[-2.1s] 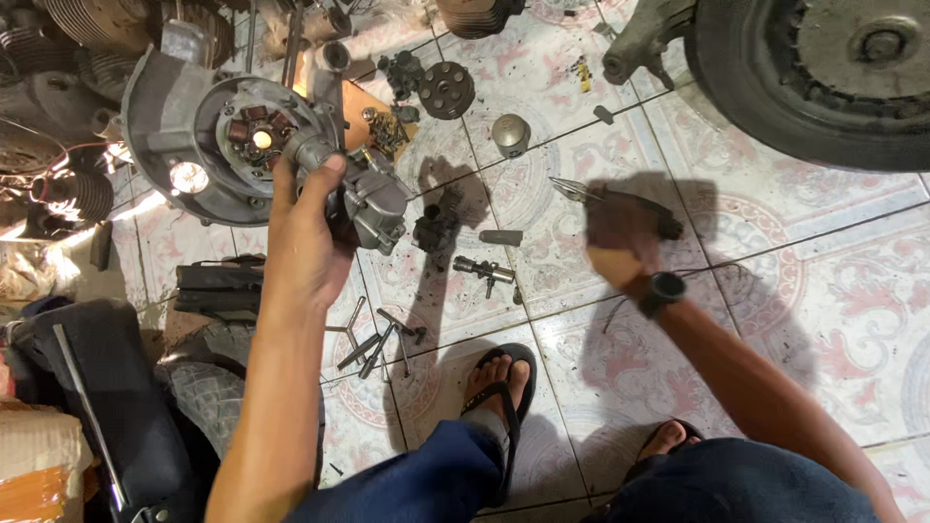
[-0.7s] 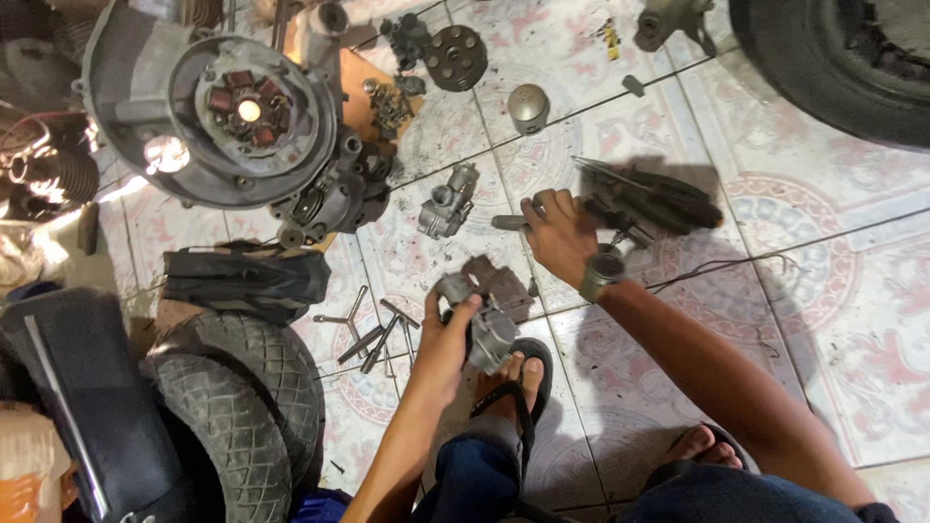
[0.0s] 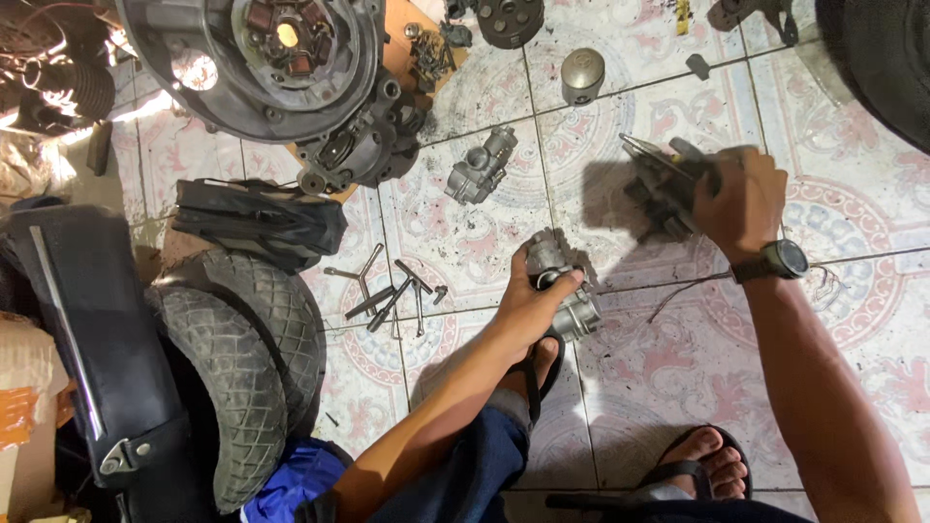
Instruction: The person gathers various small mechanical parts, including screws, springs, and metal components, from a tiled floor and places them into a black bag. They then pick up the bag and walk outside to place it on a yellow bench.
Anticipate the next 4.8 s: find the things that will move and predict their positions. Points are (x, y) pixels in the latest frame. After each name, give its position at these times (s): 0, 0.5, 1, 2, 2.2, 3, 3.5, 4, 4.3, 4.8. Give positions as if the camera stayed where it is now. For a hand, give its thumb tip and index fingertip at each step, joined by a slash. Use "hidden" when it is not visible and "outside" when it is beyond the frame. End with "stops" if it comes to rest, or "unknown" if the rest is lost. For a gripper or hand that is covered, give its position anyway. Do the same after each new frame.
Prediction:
large silver carburetor: (561, 283) (594, 244) (605, 229) (613, 229) (613, 229) (613, 229) (613, 229) hidden hidden hidden
flat grey block: (689, 153) (708, 153) (708, 153) (708, 153) (708, 153) (708, 153) (708, 153) hidden hidden hidden
short dark bolt: (439, 293) (439, 293) (439, 293) hidden hidden (508, 225) (558, 175) hidden hidden hidden
left hand: (579, 280)/(540, 252) (610, 235)/(567, 216) (636, 224)/(589, 219) (498, 284)/(476, 273) (465, 307)/(442, 291) (528, 236)/(517, 225) (552, 184)/(542, 181) (928, 138)/outside outside outside
right hand: (709, 183)/(706, 169) (693, 212)/(688, 194) (614, 269)/(625, 230) (654, 263)/(666, 230) (667, 261)/(679, 237) (654, 267)/(659, 248) (680, 267)/(688, 249) outside outside unknown

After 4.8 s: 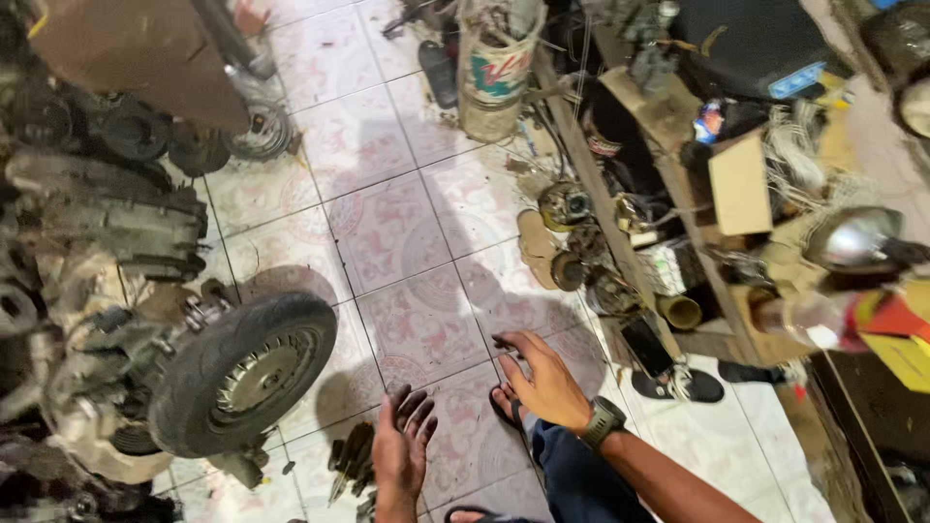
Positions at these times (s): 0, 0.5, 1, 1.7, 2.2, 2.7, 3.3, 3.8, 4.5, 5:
black Vespa bag (seat cover): (744, 41) (744, 41) (744, 41) (744, 41) (763, 19) outside outside outside outside outside
left hand: (383, 406)/(410, 393) (391, 417)/(411, 416) (423, 350)/(432, 358) (490, 117)/(495, 140) (477, 87)/(481, 115) outside outside outside outside outside
right hand: (505, 364)/(496, 345) (614, 363)/(601, 340) (673, 261)/(657, 252) (773, 43)/(745, 62) (812, 7)/(804, 45) outside outside outside outside outside

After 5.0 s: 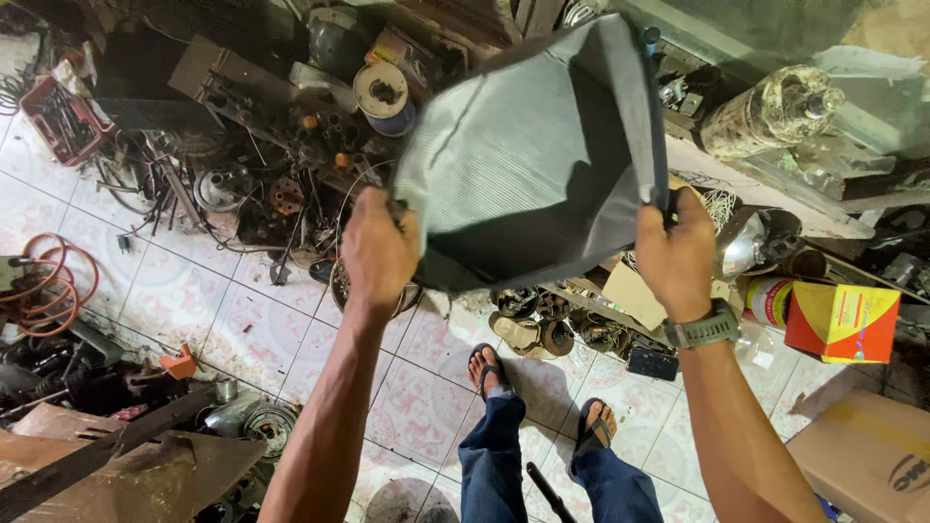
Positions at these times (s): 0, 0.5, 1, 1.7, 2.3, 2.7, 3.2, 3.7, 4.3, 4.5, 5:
black Vespa bag (seat cover): (526, 163) (463, 204) (512, 414) outside outside outside outside outside outside outside outside
left hand: (404, 223)/(395, 216) (341, 289)/(312, 284) outside outside outside outside outside outside outside outside outside
right hand: (653, 216)/(652, 219) (613, 249)/(624, 255) (555, 387)/(540, 337) outside outside outside outside outside outside outside outside

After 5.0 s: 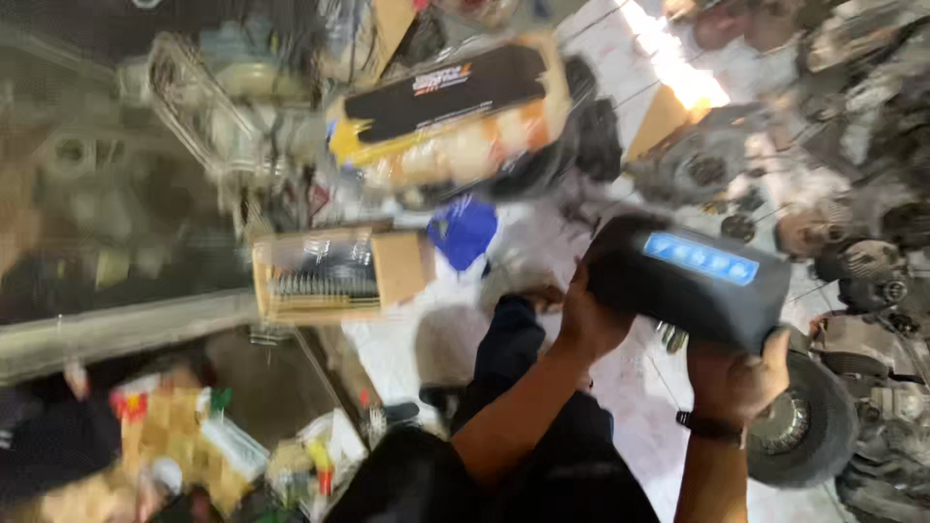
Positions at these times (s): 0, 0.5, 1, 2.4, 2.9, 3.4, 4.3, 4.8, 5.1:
black Vespa bag (seat cover): (686, 279) (647, 274) (665, 293) (672, 366) (673, 369) (717, 404) (703, 456) (687, 365) (598, 339)
left hand: (577, 267)/(623, 258) (529, 283)/(566, 267) (549, 290)/(590, 277) (654, 321)/(680, 349) (690, 397)/(664, 360) (740, 445)/(786, 436) outside (788, 362)/(778, 352) (633, 304)/(628, 295)
right hand: (788, 338)/(759, 289) (732, 309)/(707, 271) (748, 332)/(725, 294) (787, 449)/(791, 429) (769, 458)/(779, 437) outside/(833, 492) outside (711, 469)/(734, 479) (650, 410)/(671, 411)

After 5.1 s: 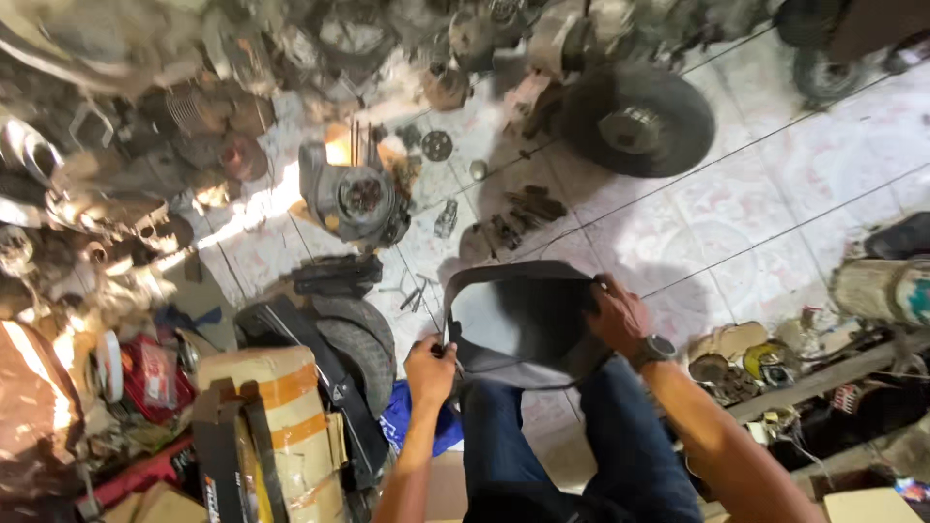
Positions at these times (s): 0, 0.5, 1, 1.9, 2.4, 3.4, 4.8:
black Vespa bag (seat cover): (526, 323) (512, 294) (498, 292) stops
left hand: (454, 351)/(445, 350) (451, 319)/(443, 290) (448, 306)/(443, 294) (445, 290)/(443, 276) (444, 284)/(441, 271) (443, 276)/(441, 265) (439, 272)/(438, 261)
right hand: (592, 324)/(594, 300) (538, 259)/(533, 252) (494, 233)/(501, 233) (411, 165)/(410, 147) (470, 274)/(464, 271) (411, 189)/(411, 178) (405, 164)/(403, 161)

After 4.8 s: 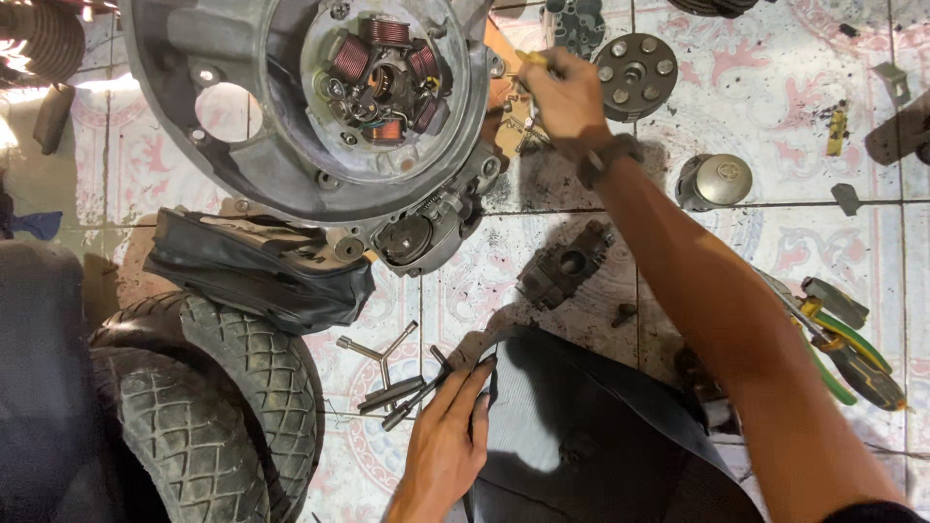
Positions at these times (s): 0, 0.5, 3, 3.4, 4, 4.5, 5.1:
handful of small screws, springs and brass parts: (529, 80) (543, 425) stops
left hand: (482, 404)/(492, 369) (484, 404)/(495, 365) (433, 414)/(438, 377) (473, 439)/(471, 417) (455, 431)/(464, 405) (432, 427)/(442, 407) (438, 430)/(448, 411)
right hand: (525, 77)/(521, 72) (552, 456)/(538, 426) (519, 116)/(520, 132) (545, 410)/(538, 407) (554, 228)/(547, 237) (498, 104)/(499, 107) (502, 129)/(506, 115)

